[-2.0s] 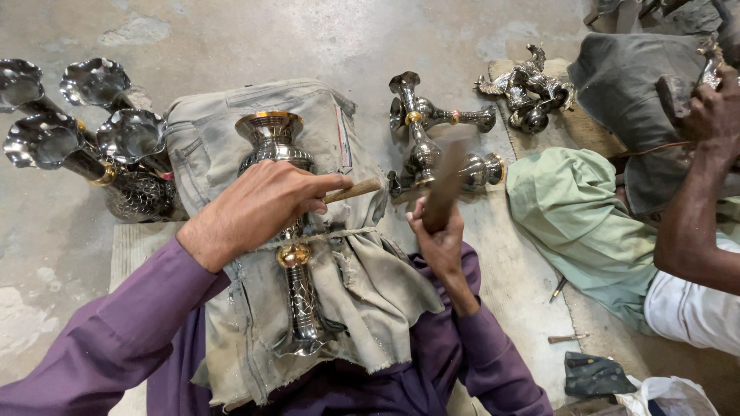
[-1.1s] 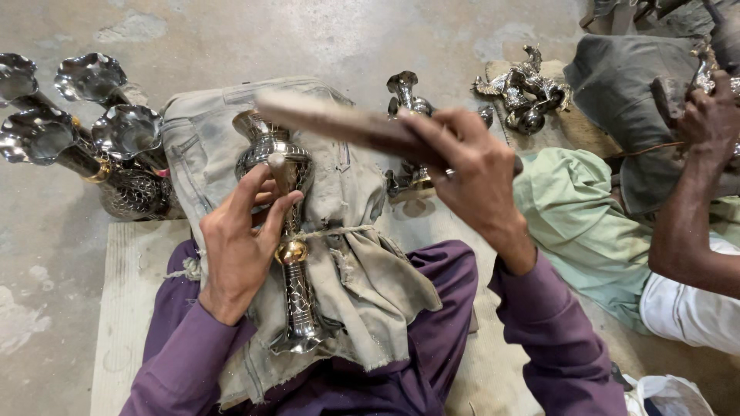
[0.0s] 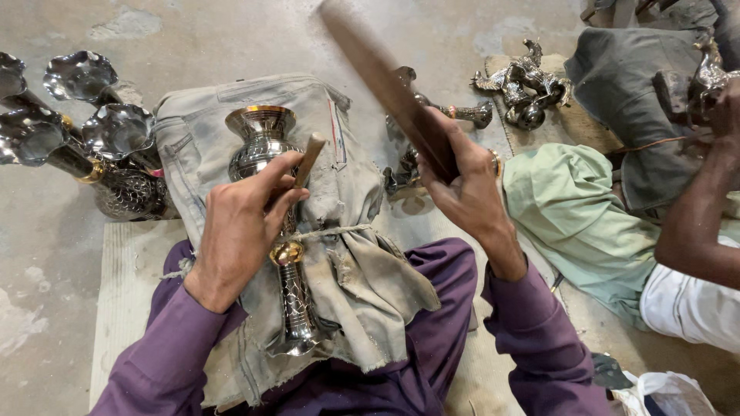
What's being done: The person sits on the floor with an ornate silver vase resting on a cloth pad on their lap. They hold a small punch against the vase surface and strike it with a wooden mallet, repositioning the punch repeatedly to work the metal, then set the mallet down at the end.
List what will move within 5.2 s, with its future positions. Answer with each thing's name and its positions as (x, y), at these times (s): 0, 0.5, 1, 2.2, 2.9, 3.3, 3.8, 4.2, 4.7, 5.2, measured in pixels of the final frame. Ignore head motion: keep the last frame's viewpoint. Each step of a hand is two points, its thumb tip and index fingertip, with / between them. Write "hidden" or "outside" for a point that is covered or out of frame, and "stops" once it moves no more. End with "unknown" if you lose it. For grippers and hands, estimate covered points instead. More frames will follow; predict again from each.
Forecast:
long wooden mallet stick: (399, 102) (423, 141) (414, 197) (286, 124) (331, 123) (309, 150) (334, 139) (351, 100) (359, 119) (397, 132)
small punch chisel: (308, 164) (331, 173) (348, 191) (241, 191) (244, 191) (254, 203) (246, 196) (252, 179) (253, 183) (259, 182)
left hand: (300, 191)/(300, 151) (315, 196)/(327, 163) (318, 203)/(347, 176) (273, 204)/(241, 186) (275, 205)/(243, 186) (279, 211)/(248, 191) (274, 208)/(242, 189) (274, 204)/(248, 172) stops
right hand: (427, 162)/(416, 110) (419, 200)/(423, 159) (412, 226)/(422, 197) (337, 113)/(275, 83) (335, 120)/(273, 91) (352, 136)/(298, 108) (378, 132)/(326, 89) (413, 133)/(379, 76) (399, 125)/(348, 76) (412, 126)/(376, 87)

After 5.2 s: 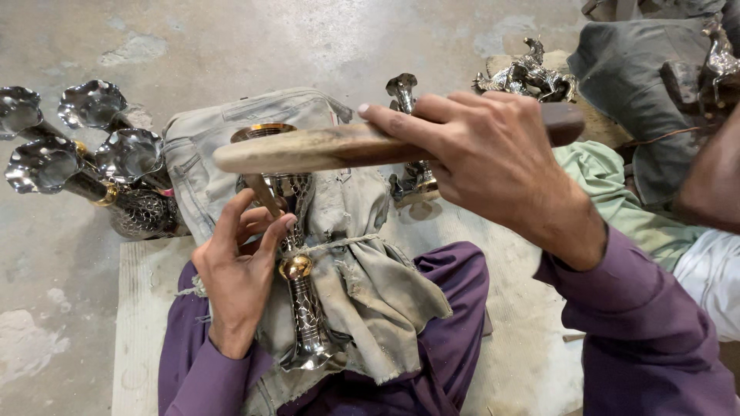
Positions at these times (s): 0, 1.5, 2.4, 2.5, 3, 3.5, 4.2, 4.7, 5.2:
long wooden mallet stick: (399, 141) (415, 164) (410, 220) (439, 217) (435, 193) (443, 162) (463, 215) (416, 189) (420, 200)
small punch chisel: (266, 196) (330, 187) (347, 205) (335, 187) (333, 184) (344, 189) (352, 213) (353, 201) (352, 205)
left hand: (287, 219)/(256, 192) (315, 214)/(324, 177) (319, 218)/(343, 192) (315, 209)/(338, 180) (318, 207)/(332, 167) (316, 207)/(341, 174) (318, 212)/(350, 195) (321, 207)/(353, 186) (315, 205)/(354, 188)
right hand: (415, 135)/(377, 98) (430, 211)/(424, 170) (422, 251)/(425, 227) (430, 252)/(436, 235) (420, 245)/(432, 228) (397, 214)/(408, 214) stops

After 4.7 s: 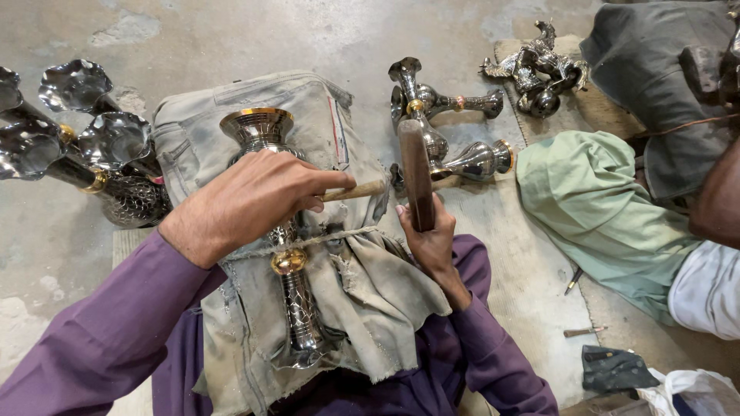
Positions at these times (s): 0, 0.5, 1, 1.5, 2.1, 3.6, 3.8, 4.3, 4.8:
long wooden mallet stick: (417, 179) (422, 191) (400, 176) (390, 153) (377, 155) (389, 132) (411, 132) (399, 181) (407, 179)
small punch chisel: (351, 192) (351, 196) (345, 186) (331, 176) (282, 175) (327, 169) (330, 171) (343, 180) (350, 185)
left hand: (319, 198)/(352, 176) (312, 195)/(352, 178) (308, 193)/(346, 169) (311, 197)/(324, 157) (286, 196)/(277, 156) (312, 191)/(323, 151) (310, 193)/(328, 152) (311, 196)/(341, 166) (315, 190)/(354, 169)
right hand: (401, 209)/(411, 207) (400, 209)/(410, 206) (405, 203)/(416, 196) (415, 190)/(425, 172) (415, 191)/(405, 139) (420, 180)/(423, 141) (415, 189)/(416, 160) (407, 211)/(415, 190) (406, 213)/(412, 196)

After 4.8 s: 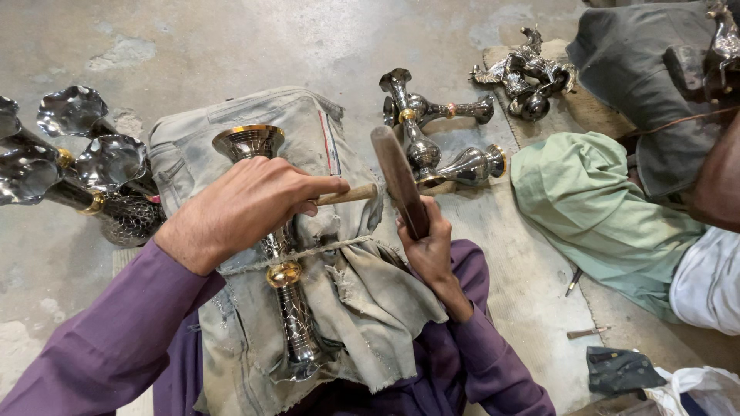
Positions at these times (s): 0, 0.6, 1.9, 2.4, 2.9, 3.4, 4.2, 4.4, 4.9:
long wooden mallet stick: (402, 187) (427, 198) (420, 115) (391, 154) (363, 110) (338, 146) (333, 152) (337, 139) (371, 150)
small punch chisel: (345, 195) (346, 200) (310, 183) (291, 176) (267, 191) (289, 185) (293, 181) (302, 172) (328, 173)
left hand: (310, 202)/(348, 180) (299, 200)/(348, 184) (292, 205)/(305, 165) (285, 199)/(283, 160) (277, 205)/(259, 176) (287, 203)/(283, 178) (288, 192)/(284, 158) (293, 194)/(292, 154) (307, 194)/(322, 155)
right hand: (402, 221)/(408, 204) (401, 220)/(410, 201) (414, 176)/(414, 143) (427, 195)/(424, 156) (420, 179)/(416, 118) (405, 186)/(392, 135) (411, 170)/(397, 118) (413, 172)/(403, 114) (413, 201)/(423, 163)

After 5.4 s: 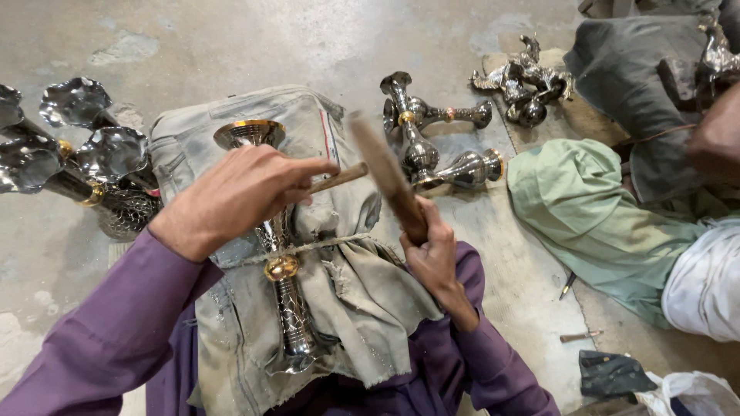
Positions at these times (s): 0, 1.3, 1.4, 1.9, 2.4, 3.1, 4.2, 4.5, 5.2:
long wooden mallet stick: (391, 183) (424, 185) (405, 169) (392, 136) (368, 125) (366, 158) (367, 162) (359, 111) (336, 121)
small punch chisel: (336, 179) (339, 181) (336, 179) (320, 168) (307, 167) (292, 170) (273, 181) (268, 159) (282, 157)
left hand: (311, 196)/(337, 164) (302, 191)/(339, 164) (304, 193)/(332, 165) (305, 189)/(315, 152) (296, 191)/(297, 153) (281, 193)/(281, 155) (276, 192)/(262, 160) (275, 181)/(259, 142) (282, 177)/(272, 138)
right hand: (402, 227)/(410, 202) (407, 213)/(415, 193) (412, 209)/(420, 187) (417, 186)/(422, 154) (425, 177)/(418, 139) (417, 189)/(411, 147) (425, 162)/(394, 128) (429, 161)/(418, 95) (404, 138)/(381, 91)

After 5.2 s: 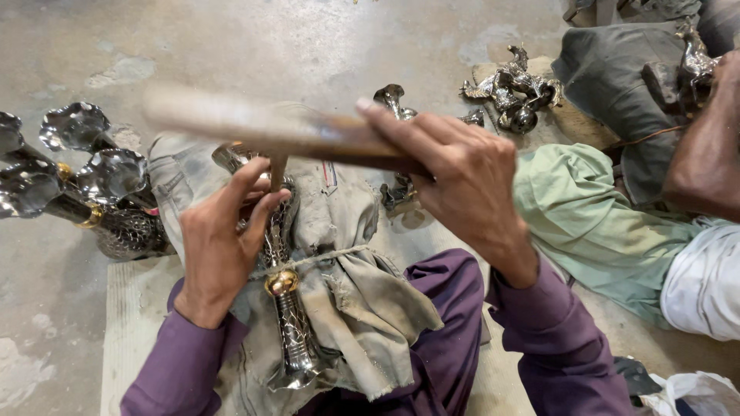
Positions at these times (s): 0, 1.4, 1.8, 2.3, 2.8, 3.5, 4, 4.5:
long wooden mallet stick: (330, 136) (387, 161) (400, 187) (425, 191) (430, 144) (378, 155) (363, 153) (332, 143)
small punch chisel: (277, 172) (323, 175) (337, 192) (336, 192) (320, 176) (287, 180) (282, 180) (280, 181)
left hand: (278, 192)/(268, 155) (302, 200)/(326, 162) (303, 203)/(338, 177) (304, 201)/(339, 176) (296, 198)/(314, 162) (281, 199)/(278, 160) (275, 202)/(269, 164) (273, 203)/(270, 166)
right hand: (397, 150)/(372, 106) (395, 219)/(402, 182) (400, 230)/(402, 193) (400, 228)/(406, 209) (420, 205)/(423, 166) (430, 168)/(411, 121) (417, 166)/(386, 124) (395, 163)/(369, 123)

